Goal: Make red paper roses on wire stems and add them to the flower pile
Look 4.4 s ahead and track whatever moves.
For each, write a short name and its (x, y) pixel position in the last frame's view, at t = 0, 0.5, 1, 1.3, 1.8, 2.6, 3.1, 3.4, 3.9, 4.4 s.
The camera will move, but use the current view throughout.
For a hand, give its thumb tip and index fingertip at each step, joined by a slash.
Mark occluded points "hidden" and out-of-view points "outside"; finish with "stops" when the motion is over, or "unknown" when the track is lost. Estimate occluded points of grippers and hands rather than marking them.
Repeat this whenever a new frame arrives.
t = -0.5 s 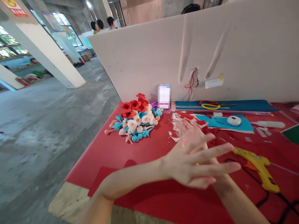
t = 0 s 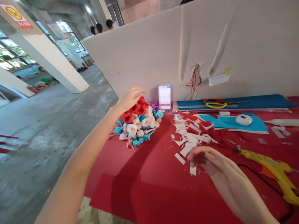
long red paper strip: (171, 205) (171, 205) (171, 205) (171, 205) (171, 205) (171, 205) (171, 205) (171, 205) (158, 191) (163, 183)
small red paper piece: hidden hidden hidden hidden hidden hidden (130, 174) (134, 175) (159, 158) (162, 153)
left hand: (141, 94)/(145, 93) (142, 98)/(143, 99) (137, 97)/(139, 97) (135, 98)/(135, 99) (126, 97)/(137, 93) (135, 131)/(138, 132) (131, 176)/(131, 169) (133, 172)/(136, 167) (156, 151)/(157, 144) (161, 153)/(166, 150)
right hand: (207, 153)/(195, 156) (219, 148)/(208, 154) (225, 148)/(212, 153) (226, 147)/(214, 152) (225, 150)/(213, 152) (219, 153)/(211, 154) (176, 198)/(169, 180) (177, 203)/(172, 194) (177, 189)/(174, 188) (190, 168)/(186, 168)

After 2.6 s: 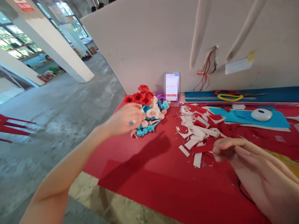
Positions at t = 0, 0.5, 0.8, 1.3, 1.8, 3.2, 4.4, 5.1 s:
long red paper strip: (175, 193) (175, 193) (175, 193) (160, 180) (166, 172) (167, 174) stops
small red paper piece: hidden (135, 161) (139, 162) (163, 148) (166, 144) (155, 132) (154, 135) (155, 133)
left hand: (140, 122)/(143, 122) (135, 164)/(135, 157) (137, 160)/(140, 156) (160, 142)/(161, 136) (165, 145)/(170, 142) (143, 157)/(150, 154) (149, 151)/(152, 143) (154, 144)/(155, 137)
right hand: (235, 150)/(224, 150) (178, 187)/(172, 171) (179, 192)/(174, 183) (180, 180)/(177, 178) (194, 161)/(190, 160) (155, 138)/(155, 131) (156, 138)/(151, 132) (204, 108)/(203, 107)

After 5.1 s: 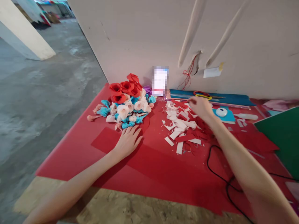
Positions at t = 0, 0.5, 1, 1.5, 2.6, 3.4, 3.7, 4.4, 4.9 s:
scissors with red and yellow handles: (206, 96) (203, 96) (206, 105) (215, 131) (190, 145) (201, 142) (256, 139) (256, 124) (292, 124)
left hand: (141, 136)/(142, 129) (136, 152)/(144, 148) (152, 156)/(158, 159) (191, 141)/(192, 130) (195, 142)/(193, 124) (185, 127)/(183, 127) (180, 122)/(176, 123) (213, 143)/(212, 141) (180, 120)/(179, 117)
right hand: (187, 103)/(186, 103) (197, 97)/(200, 94) unknown

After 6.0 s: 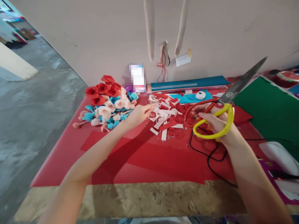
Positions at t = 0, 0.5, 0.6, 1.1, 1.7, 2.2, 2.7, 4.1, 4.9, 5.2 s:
scissors with red and yellow handles: (221, 106) (217, 125) (213, 127) (212, 133) (198, 142) (193, 167) (193, 155) (199, 148) (191, 156) (183, 158)
long red paper strip: (144, 154) (144, 156) (142, 156) (139, 162) (106, 159) (106, 159) (103, 161) (107, 161) (109, 160) (109, 160)
left hand: (153, 112)/(157, 106) (129, 167)/(141, 159) (129, 162)/(140, 157) (124, 159)/(135, 155) (126, 145)/(127, 142) (142, 157)/(150, 151) (134, 150)/(142, 144) (146, 145)/(150, 145) (151, 151)/(158, 150) (150, 150)/(158, 150)
right hand: (197, 113)/(196, 111) (202, 123)/(207, 129) (200, 128)/(205, 133) (199, 133)/(203, 136) (201, 146)/(195, 138) (200, 166)/(191, 156) (199, 154)/(193, 147) (207, 149)/(198, 137) (202, 156)/(189, 145) (192, 154)/(181, 147)

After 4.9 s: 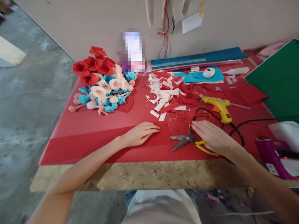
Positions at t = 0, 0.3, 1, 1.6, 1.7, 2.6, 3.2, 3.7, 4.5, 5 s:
scissors with red and yellow handles: (193, 138) (185, 139) (187, 139) (179, 140) (179, 141) (173, 144) (170, 142) (165, 145) (155, 145) (156, 149)
left hand: (151, 133)/(159, 132) (150, 132)/(159, 131) (148, 131)/(159, 131) (148, 132)/(159, 131) (148, 131)/(159, 131) (148, 131)/(159, 131) (149, 131)/(159, 131) (148, 131)/(159, 131) (146, 131)/(158, 130) (145, 127)/(156, 129)
right hand: (205, 137)/(192, 127) (195, 135)/(183, 129) (197, 134)/(188, 134) (188, 136)/(180, 130) (187, 136)/(180, 131) (179, 139)/(173, 133) (176, 139)/(171, 133) (172, 141)/(171, 142) (161, 141)/(159, 140) (165, 145)/(160, 145)

